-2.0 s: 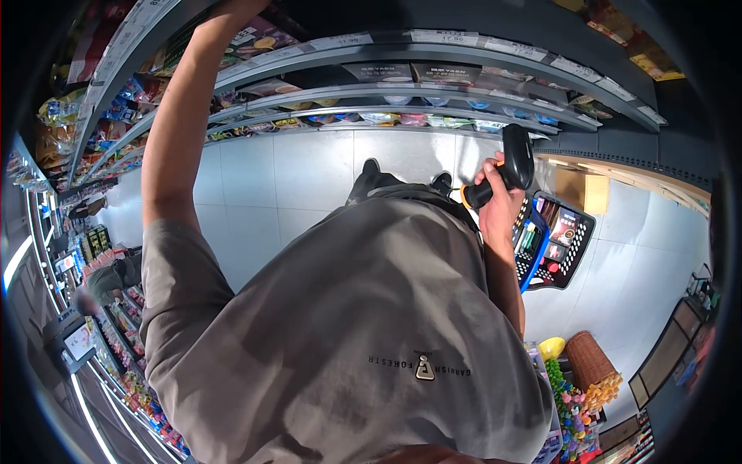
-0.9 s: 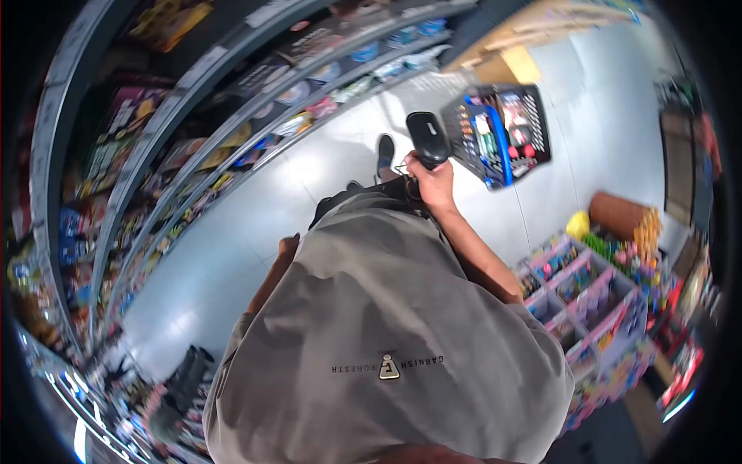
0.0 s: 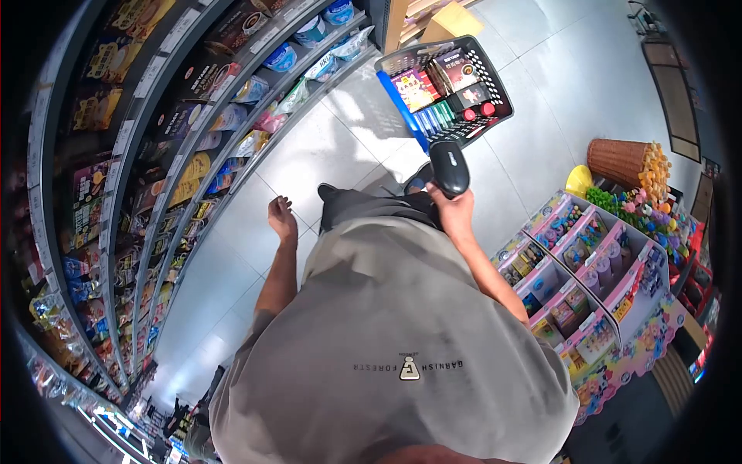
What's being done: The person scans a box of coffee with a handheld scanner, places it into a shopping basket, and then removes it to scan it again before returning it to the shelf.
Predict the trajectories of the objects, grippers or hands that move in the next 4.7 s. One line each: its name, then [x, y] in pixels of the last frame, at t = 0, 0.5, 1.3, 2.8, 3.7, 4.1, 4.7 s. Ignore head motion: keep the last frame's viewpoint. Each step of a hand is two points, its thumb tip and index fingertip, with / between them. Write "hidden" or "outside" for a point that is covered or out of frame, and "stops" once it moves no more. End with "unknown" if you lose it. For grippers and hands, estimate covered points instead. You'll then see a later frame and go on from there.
black handheld barcode scanner: [448, 171] [513, 167] [483, 197] [489, 190] [544, 146] [551, 136] [553, 140]
purple and yellow cappuccino box: [414, 89] [414, 89] [411, 88] [414, 93] [495, 140] [510, 141] [478, 112]
left hand: [282, 198]/[284, 196] [393, 66]/[394, 55] [419, 97]/[431, 91] [425, 98]/[426, 101] [511, 129]/[512, 120] [531, 118]/[546, 94] [469, 141]/[440, 109]
right hand: [427, 188]/[433, 183] [495, 173]/[496, 174] [467, 193]/[470, 195] [473, 186]/[478, 187] [523, 150]/[534, 142] [530, 143]/[535, 128] [526, 144]/[532, 120]

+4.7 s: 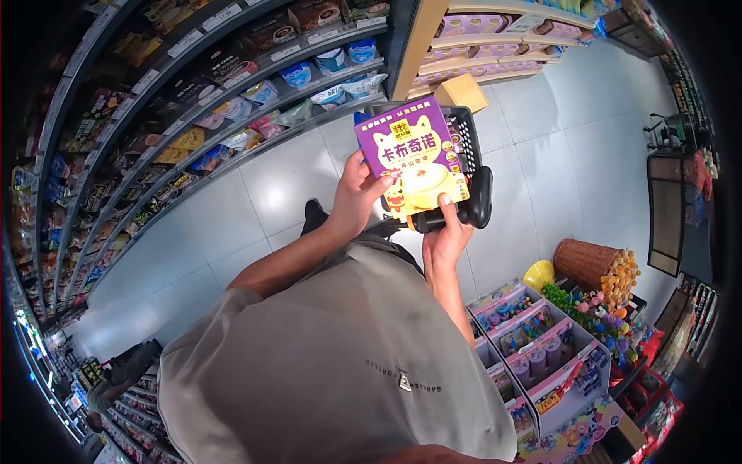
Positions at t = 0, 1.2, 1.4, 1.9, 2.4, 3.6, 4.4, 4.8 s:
black handheld barcode scanner: [478, 200] [259, 167] [252, 153] [233, 163] [214, 190] [206, 187] [223, 163] [229, 159]
purple and yellow cappuccino box: [412, 159] [206, 143] [198, 143] [185, 150] [176, 164] [169, 177] [186, 169] [195, 166]
left hand: [390, 180]/[378, 148] [188, 161]/[193, 139] [183, 166]/[182, 143] [178, 171]/[177, 148] [169, 181]/[178, 153] [159, 199]/[172, 158] [161, 199]/[176, 154] [171, 198]/[182, 151]
right hand: [446, 195]/[464, 178] [232, 183]/[257, 154] [233, 168]/[245, 147] [211, 187]/[228, 153] [194, 212]/[204, 185] [190, 207]/[203, 172] [209, 182]/[219, 163] [217, 176]/[227, 157]

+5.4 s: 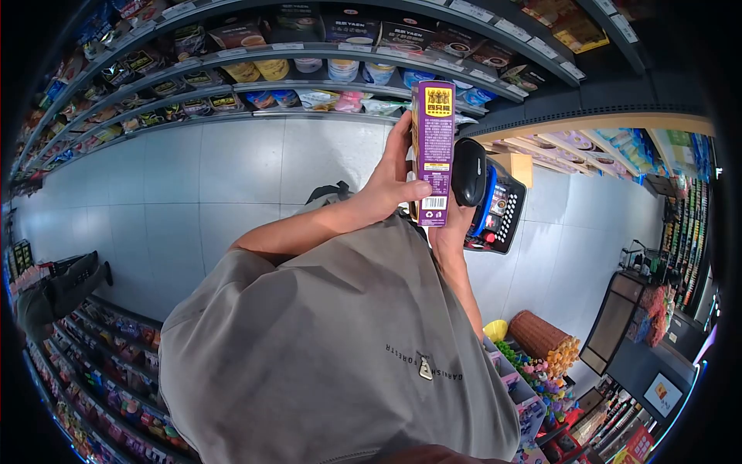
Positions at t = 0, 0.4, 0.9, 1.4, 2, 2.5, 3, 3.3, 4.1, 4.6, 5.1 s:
black handheld barcode scanner: [468, 174] [461, 175] [453, 170] [459, 170] [455, 174] [480, 177] [399, 205] [404, 203] [464, 176] [444, 161] [441, 145]
purple and yellow cappuccino box: [434, 153] [403, 138] [391, 133] [406, 144] [404, 159] [380, 125] [371, 115] [374, 116] [393, 147] [373, 127] [373, 109]
left hand: [426, 188]/[411, 116] [369, 151]/[420, 138] [350, 143]/[399, 128] [380, 153]/[399, 114] [403, 163]/[401, 122] [371, 123]/[374, 99] [373, 120]/[365, 96] [374, 128]/[363, 97] [349, 141]/[377, 108] [336, 106]/[350, 82] [339, 112]/[335, 77]
right hand: [440, 180]/[453, 161] [424, 182]/[449, 159] [420, 181]/[439, 158] [427, 186]/[447, 157] [421, 189]/[433, 176] [445, 185]/[459, 171] [401, 223]/[414, 205] [400, 219]/[415, 197] [434, 187]/[451, 172] [405, 170]/[423, 156] [401, 152]/[426, 134]

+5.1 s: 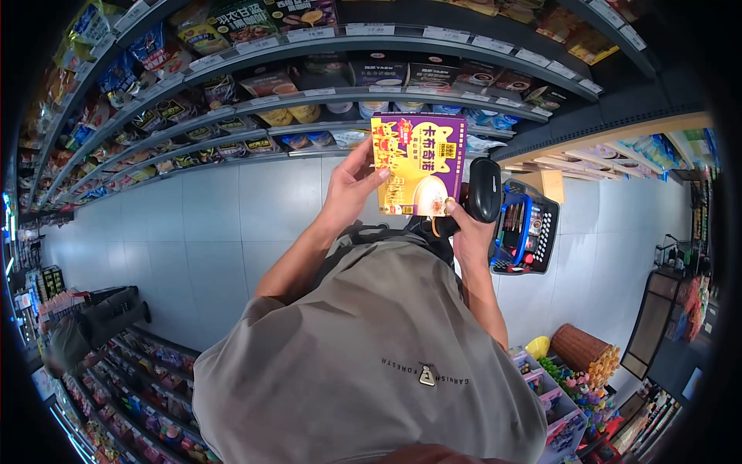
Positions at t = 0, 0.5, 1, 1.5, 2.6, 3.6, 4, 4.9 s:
black handheld barcode scanner: [482, 193] [491, 160] [496, 172] [497, 153] [509, 139] [499, 119] [493, 118] [498, 125]
purple and yellow cappuccino box: [419, 165] [422, 138] [423, 150] [427, 150] [450, 135] [416, 4] outside outside
left hand: [389, 172]/[380, 134] [403, 144]/[386, 110] [412, 119]/[427, 110] [445, 117]/[468, 118] [418, 73]/[445, 82] [393, 3]/outside outside outside
right hand: [447, 203]/[467, 182] [460, 175]/[476, 152] [462, 196]/[472, 160] [468, 172]/[482, 150] [479, 155]/[485, 144] [466, 122]/[478, 110] [462, 123]/[472, 111] [467, 129]/[476, 121]

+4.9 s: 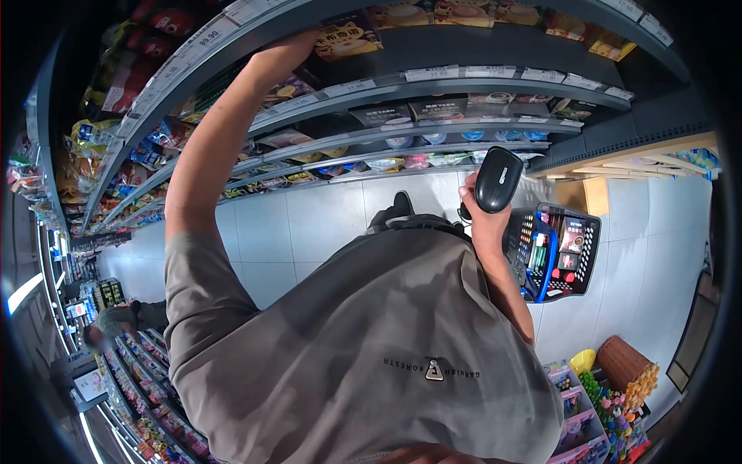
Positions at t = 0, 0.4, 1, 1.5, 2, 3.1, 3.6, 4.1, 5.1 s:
black handheld barcode scanner: [496, 180] [498, 181] [497, 180] [495, 179] [496, 180] [513, 203] [509, 222] [499, 257] [596, 398]
left hand: [323, 4]/outside outside [311, 3]/outside [323, 1]/outside outside [389, 139]/[385, 109] [366, 257]/[361, 256] [380, 227]/[381, 225] [448, 251]/[446, 248]
right hand: [461, 190]/[472, 179] [464, 190]/[473, 180] [462, 194]/[474, 179] [463, 189]/[471, 184] [465, 190]/[473, 184] [486, 213]/[491, 209] [485, 234]/[494, 228] [475, 263]/[487, 259] [579, 402]/[598, 379]

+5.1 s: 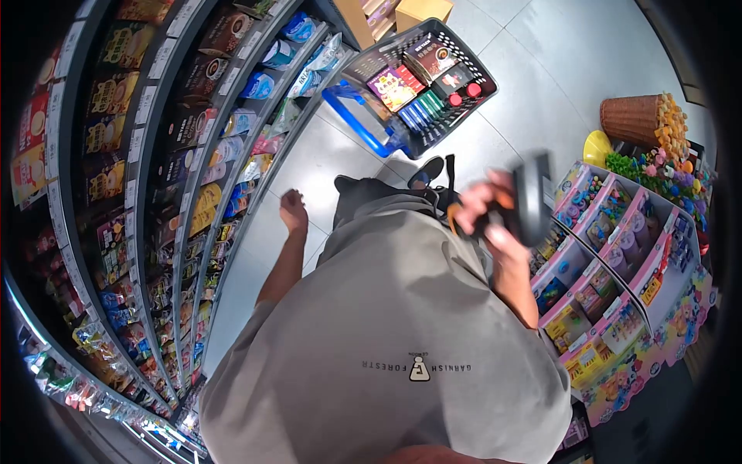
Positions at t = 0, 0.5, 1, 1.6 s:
black handheld barcode scanner: [524, 203] [644, 297] [622, 163] [559, 122]
left hand: [295, 192]/[296, 191] [289, 91]/[286, 83] [406, 68]/[411, 60] [401, 87]/[410, 80]
right hand: [484, 234]/[491, 171] [609, 338]/[643, 323] [597, 179]/[612, 162] [536, 124]/[539, 116]

